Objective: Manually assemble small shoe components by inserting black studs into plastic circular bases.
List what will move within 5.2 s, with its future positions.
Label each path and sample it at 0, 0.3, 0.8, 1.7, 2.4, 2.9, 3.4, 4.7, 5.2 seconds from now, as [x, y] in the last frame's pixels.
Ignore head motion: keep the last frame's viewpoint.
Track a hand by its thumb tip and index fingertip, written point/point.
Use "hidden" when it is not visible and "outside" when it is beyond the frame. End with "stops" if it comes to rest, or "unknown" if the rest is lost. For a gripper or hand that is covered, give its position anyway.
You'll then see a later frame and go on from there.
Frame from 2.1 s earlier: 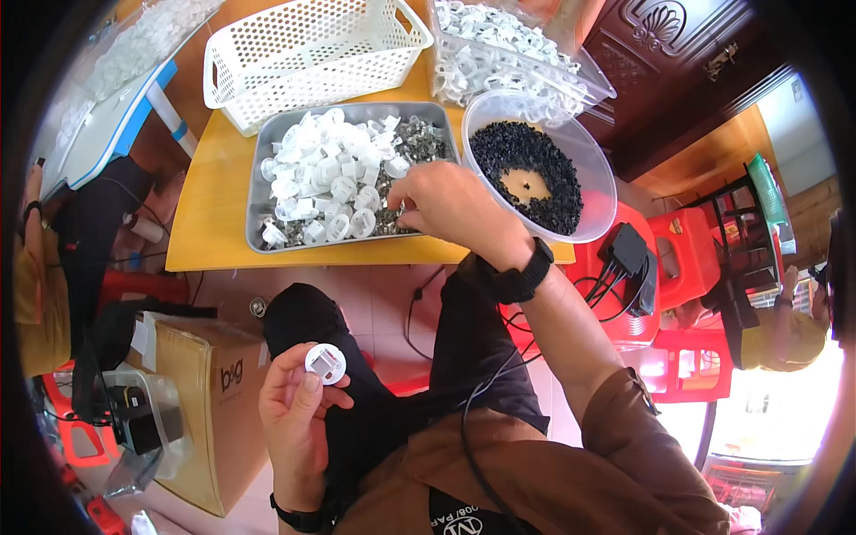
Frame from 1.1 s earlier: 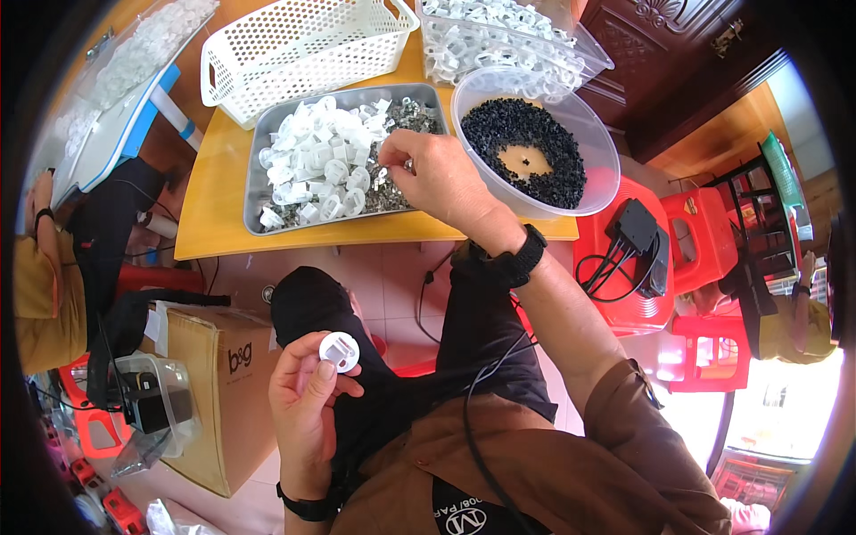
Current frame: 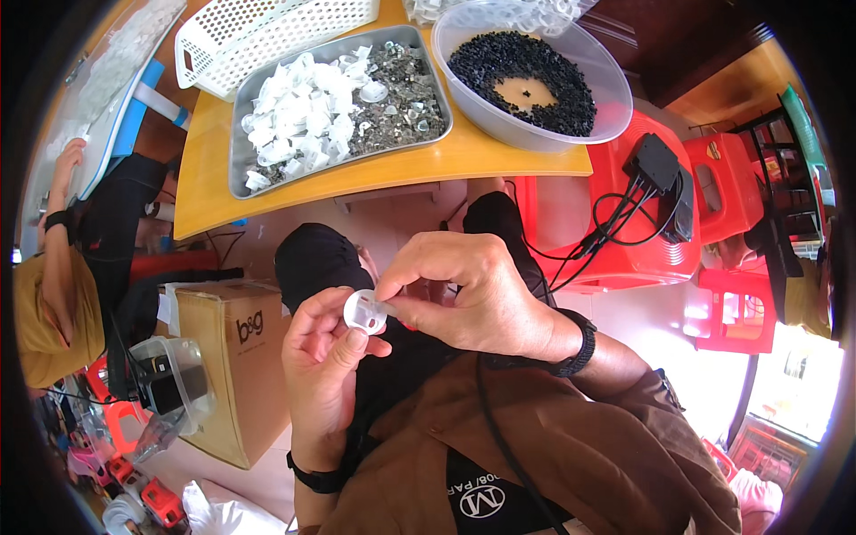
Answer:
white round plastic base: [365, 312] [376, 314] [385, 321] [381, 329] [383, 320] [380, 325] [377, 326] [363, 329] [362, 328]
small metal clip: [373, 304] [381, 307] [387, 320] [387, 332] hidden hidden hidden hidden hidden
left hand: [360, 332]/[345, 285] [371, 334]/[359, 293] [384, 338]/[373, 301] [369, 330]/[364, 300] [374, 325]/[372, 300] [371, 325]/[366, 305] [366, 320]/[359, 309] [356, 321]/[350, 305] [351, 321]/[354, 308]
right hand: [399, 300]/[385, 291] [406, 303]/[392, 295] [402, 314]/[395, 309] [412, 346]/[402, 330] [413, 340]/[401, 316] [410, 344]/[396, 326] [398, 342]/[384, 312] [547, 99]/[539, 83] [526, 93]/[523, 92]

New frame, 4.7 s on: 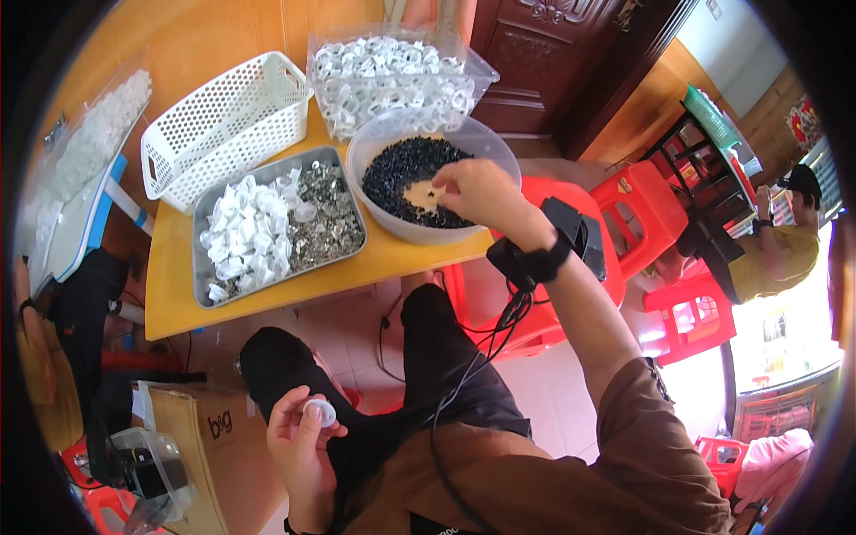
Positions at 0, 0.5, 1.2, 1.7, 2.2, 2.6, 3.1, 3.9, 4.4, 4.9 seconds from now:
white round plastic base: [320, 413] [319, 413] [363, 411] [364, 429] stops
small black stud: hidden hidden [373, 368] [361, 406] [359, 407] [362, 409] stops
left hand: [312, 407]/[306, 395] [308, 407]/[310, 397] [346, 401]/[352, 390] [361, 417]/[361, 402] [355, 418]/[356, 405] [358, 419]/[359, 406] [356, 419]/[360, 408] [358, 416]/[361, 410] [348, 414]/[357, 410] [357, 415]/[360, 407]
right hand: [446, 195]/[439, 181] [433, 190]/[431, 189] [383, 370]/[382, 354] [369, 410]/[369, 399] [371, 409]/[363, 395] [372, 409]/[370, 400] [374, 411]/[364, 398] [379, 416]/[378, 407] [377, 414]/[367, 403] [376, 412]/[370, 403]

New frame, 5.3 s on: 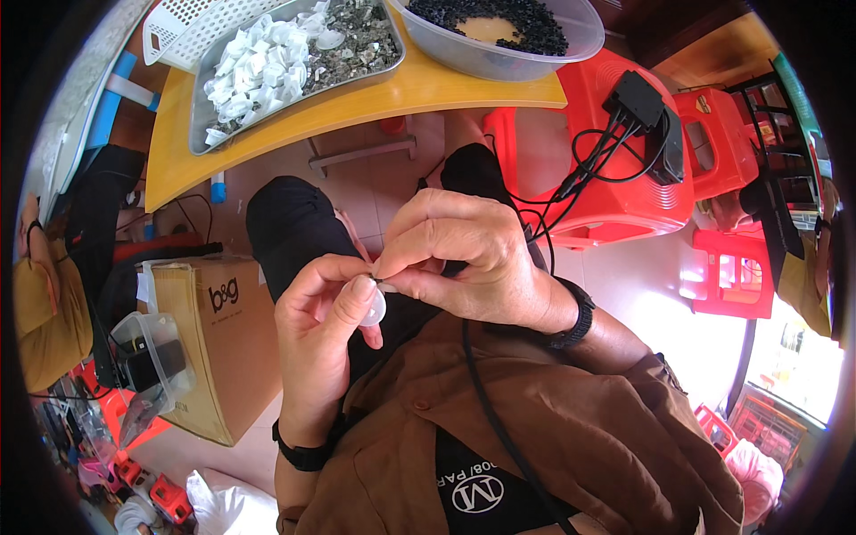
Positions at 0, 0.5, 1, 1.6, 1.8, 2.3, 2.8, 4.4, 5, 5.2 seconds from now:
white round plastic base: [368, 305] [362, 297] [364, 270] [372, 273] [370, 274] [368, 270] [358, 256] [359, 254] [380, 259] [367, 251]
small black stud: [374, 278] [371, 270] [376, 251] [367, 266] [365, 269] [358, 262] [353, 256] [352, 255] [358, 254] [361, 254]
left hand: [364, 281]/[374, 271] [362, 275]/[359, 270] [362, 284]/[352, 244] [376, 292]/[355, 254] [377, 294]/[353, 254] [373, 280]/[356, 248] [357, 269]/[343, 245] [359, 271]/[339, 248] [370, 277]/[368, 263] [367, 269]/[348, 246]
right hand: [391, 281]/[381, 266] [392, 270]/[385, 261] [398, 254]/[393, 241] [390, 265]/[381, 255] [388, 266]/[383, 257] [383, 266]/[376, 258] [384, 253]/[373, 220] [374, 259]/[364, 230] [392, 271]/[391, 249] [381, 256]/[372, 226]

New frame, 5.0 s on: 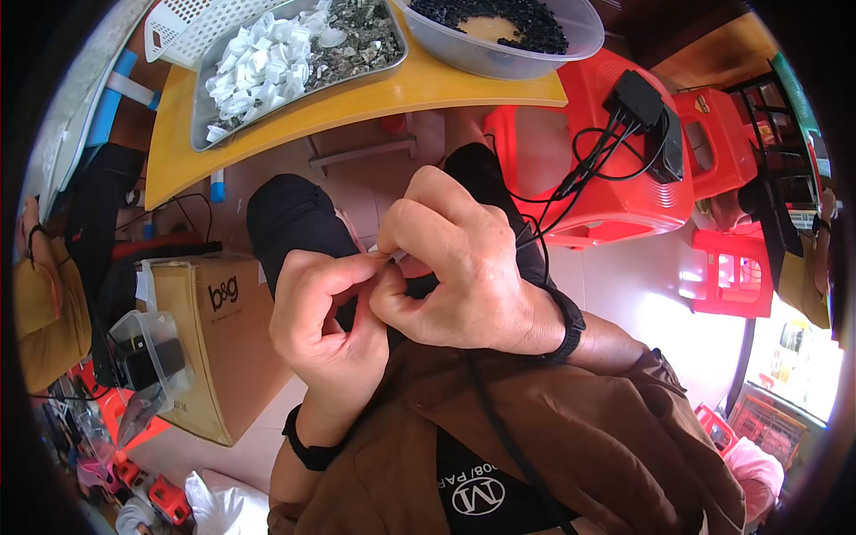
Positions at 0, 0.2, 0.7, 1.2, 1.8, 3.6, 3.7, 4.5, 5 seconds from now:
white round plastic base: [383, 255] [370, 247] [354, 257] [346, 261] [341, 268] [346, 259] [340, 258] hidden hidden
small black stud: [361, 251] [363, 250] [350, 257] [342, 266] [338, 270] hidden hidden hidden hidden
left hand: [373, 274]/[371, 260] [369, 266]/[351, 242] [342, 265]/[336, 247] [349, 270]/[326, 250] [349, 273]/[326, 249] [336, 248]/[334, 238] [338, 256]/[332, 248] [272, 252]/[271, 242] [221, 269]/[222, 261]
right hand: [395, 267]/[394, 245] [384, 252]/[375, 221] [381, 258]/[376, 241] [376, 269]/[372, 254] [374, 275]/[366, 254] [362, 252]/[353, 232] [354, 255]/[346, 236] [350, 47]/[333, 39] [351, 50]/[341, 36]

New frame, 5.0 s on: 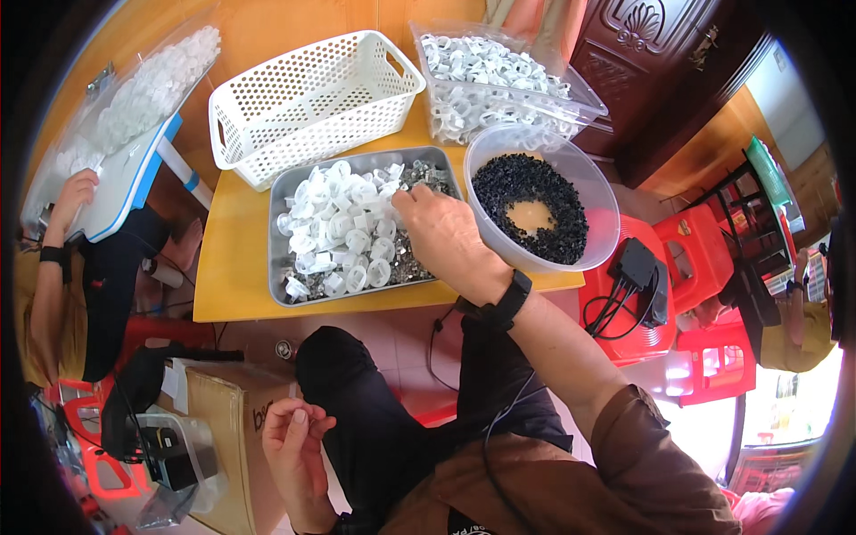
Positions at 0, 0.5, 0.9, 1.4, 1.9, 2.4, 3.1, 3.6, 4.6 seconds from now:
white round plastic base: [399, 203] [409, 213] [428, 363] [422, 400] [426, 410] [431, 418] [433, 417] [404, 409] [399, 407]
left hand: [299, 412]/[297, 403] [265, 377]/[260, 365] [398, 390]/[384, 360] [407, 404]/[403, 391] [407, 410]/[404, 396] [414, 424]/[409, 399] [419, 429]/[418, 398] [399, 424]/[390, 393] [396, 421]/[381, 389]
right hand: [420, 225]/[413, 208] [421, 222]/[417, 197] [447, 352]/[422, 341] [443, 390]/[423, 377] [439, 423]/[422, 393] [447, 428]/[426, 399] [453, 424]/[441, 401] [437, 230]/[430, 224] [433, 270]/[429, 263]

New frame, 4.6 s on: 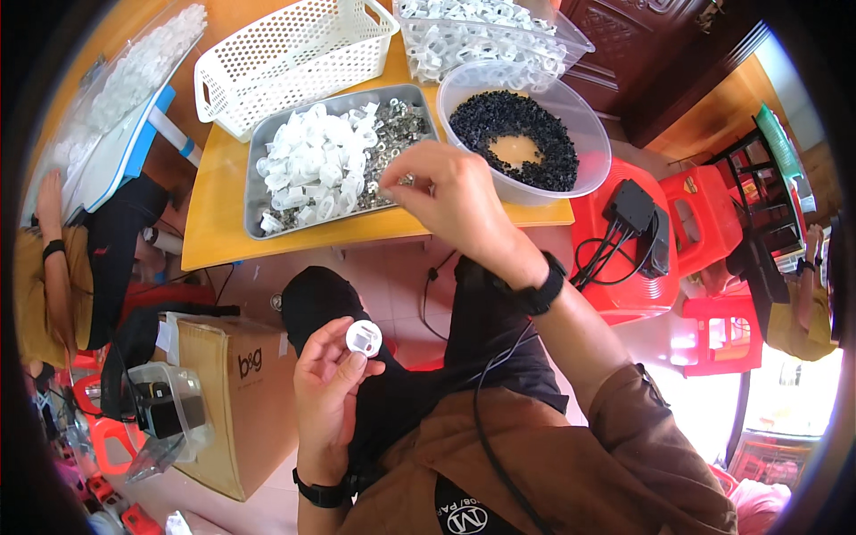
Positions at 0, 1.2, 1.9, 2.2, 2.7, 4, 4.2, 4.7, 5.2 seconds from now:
white round plastic base: [364, 338] [385, 340] [398, 348] [402, 347] [403, 350] [404, 353] [402, 352] [411, 349] [409, 352]
small metal clip: [384, 195] [388, 341] [401, 349] [406, 348] [407, 349] [408, 355] stops
left hand: [360, 354]/[349, 320] [383, 358]/[376, 319] [396, 360]/[387, 324] [397, 363]/[391, 326] [401, 366]/[390, 327] [408, 373]/[392, 334] [409, 371]/[392, 335] [406, 367]/[397, 333] [399, 365]/[398, 338]
right hand: [397, 193]/[393, 186] [406, 351]/[405, 342] [413, 343]/[404, 331] [416, 342]/[410, 335] [415, 344]/[416, 338] [417, 350]/[422, 345] stops

